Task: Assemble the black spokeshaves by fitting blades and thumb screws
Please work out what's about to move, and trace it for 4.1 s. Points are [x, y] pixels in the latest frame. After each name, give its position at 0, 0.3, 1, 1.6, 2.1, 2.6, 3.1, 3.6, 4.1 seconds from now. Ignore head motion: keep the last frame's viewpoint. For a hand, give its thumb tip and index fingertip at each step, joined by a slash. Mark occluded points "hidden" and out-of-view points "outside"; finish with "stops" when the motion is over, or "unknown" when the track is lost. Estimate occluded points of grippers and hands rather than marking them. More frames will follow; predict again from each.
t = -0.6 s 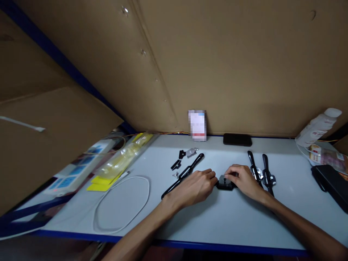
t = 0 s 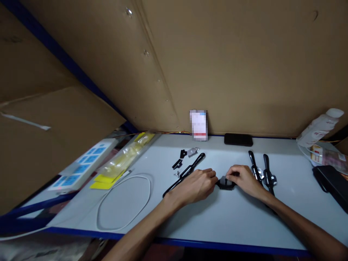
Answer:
slotted steel blade: [226, 181] [226, 182] [227, 173] [226, 182] stops
black cap iron: [183, 153] [183, 153] [183, 153] [183, 153] [183, 153] [183, 153] [183, 155] [179, 155] [224, 176]
left hand: [211, 184]/[212, 187] [211, 184]/[213, 186] [211, 183]/[213, 185] [211, 184]/[213, 186] [212, 185]/[215, 187] [178, 150]/[180, 146] [181, 156]/[185, 151] [182, 153]/[175, 156] [223, 171]/[221, 175]
right hand: [228, 176]/[226, 180] [228, 177]/[227, 180] [229, 176]/[231, 169] [227, 176]/[220, 178] [227, 175]/[221, 176] [239, 168]/[234, 169] [238, 169]/[233, 172] [239, 168]/[233, 171] [241, 165]/[235, 167]

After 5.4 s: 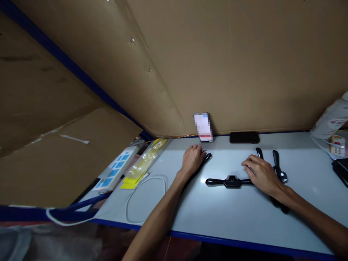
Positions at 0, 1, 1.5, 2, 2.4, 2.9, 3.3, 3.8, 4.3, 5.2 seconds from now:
left hand: [204, 152]/[203, 153] [231, 175]/[230, 180] [220, 182]/[222, 183] [220, 183]/[226, 183] stops
right hand: [246, 165]/[241, 168] [233, 178]/[233, 183] [234, 175]/[234, 178] [232, 174]/[232, 179] [234, 175]/[229, 182] [234, 175]/[233, 171] [233, 177]/[229, 183] [233, 174]/[231, 179] [233, 175]/[228, 178] [233, 176]/[230, 174]

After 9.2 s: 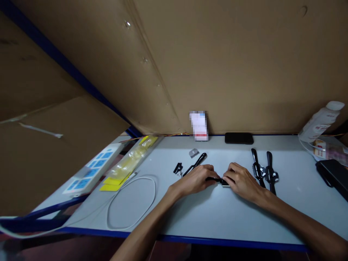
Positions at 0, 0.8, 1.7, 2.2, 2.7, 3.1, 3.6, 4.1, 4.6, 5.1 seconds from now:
right hand: [224, 177]/[224, 181] [226, 178]/[225, 182] [230, 173]/[230, 178] [227, 174]/[225, 175] [228, 171]/[229, 175] [229, 170]/[232, 177] [227, 177]/[224, 179] [232, 176]/[224, 184] [238, 184]/[234, 180] [237, 186]/[229, 178]

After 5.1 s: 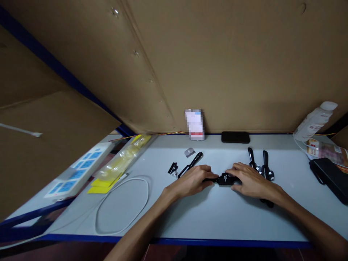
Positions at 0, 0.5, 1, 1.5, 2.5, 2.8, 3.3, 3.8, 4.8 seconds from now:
left hand: [212, 182]/[220, 180] [212, 182]/[221, 180] [218, 186]/[222, 170] [223, 187]/[226, 176] [227, 188]/[222, 178] [227, 186]/[223, 177] [225, 188]/[222, 178] [227, 185]/[223, 178] [227, 184]/[225, 178]
right hand: [233, 186]/[225, 177] [230, 178]/[228, 174] [231, 181]/[233, 178] [231, 175]/[232, 177] [232, 175]/[228, 176] [226, 175]/[227, 177] [226, 176]/[225, 179] stops

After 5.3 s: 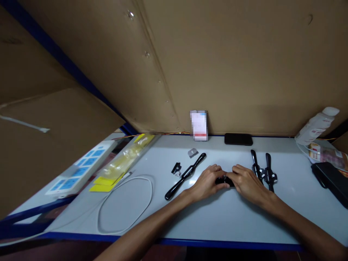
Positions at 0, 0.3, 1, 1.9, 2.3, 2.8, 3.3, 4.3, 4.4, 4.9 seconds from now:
left hand: [230, 186]/[227, 181] [230, 186]/[226, 183] [229, 185]/[226, 180] [230, 186]/[225, 180] [230, 186]/[227, 180] [229, 185]/[228, 178] [228, 183]/[227, 177] [228, 183]/[230, 174] stops
right hand: [232, 177]/[227, 180] [228, 180]/[228, 185] [229, 175]/[228, 178] [229, 176]/[226, 177] [230, 181]/[232, 181] [231, 174]/[229, 179] [231, 173]/[230, 177] [233, 171]/[231, 175] [235, 168]/[233, 171] [238, 169]/[238, 172]

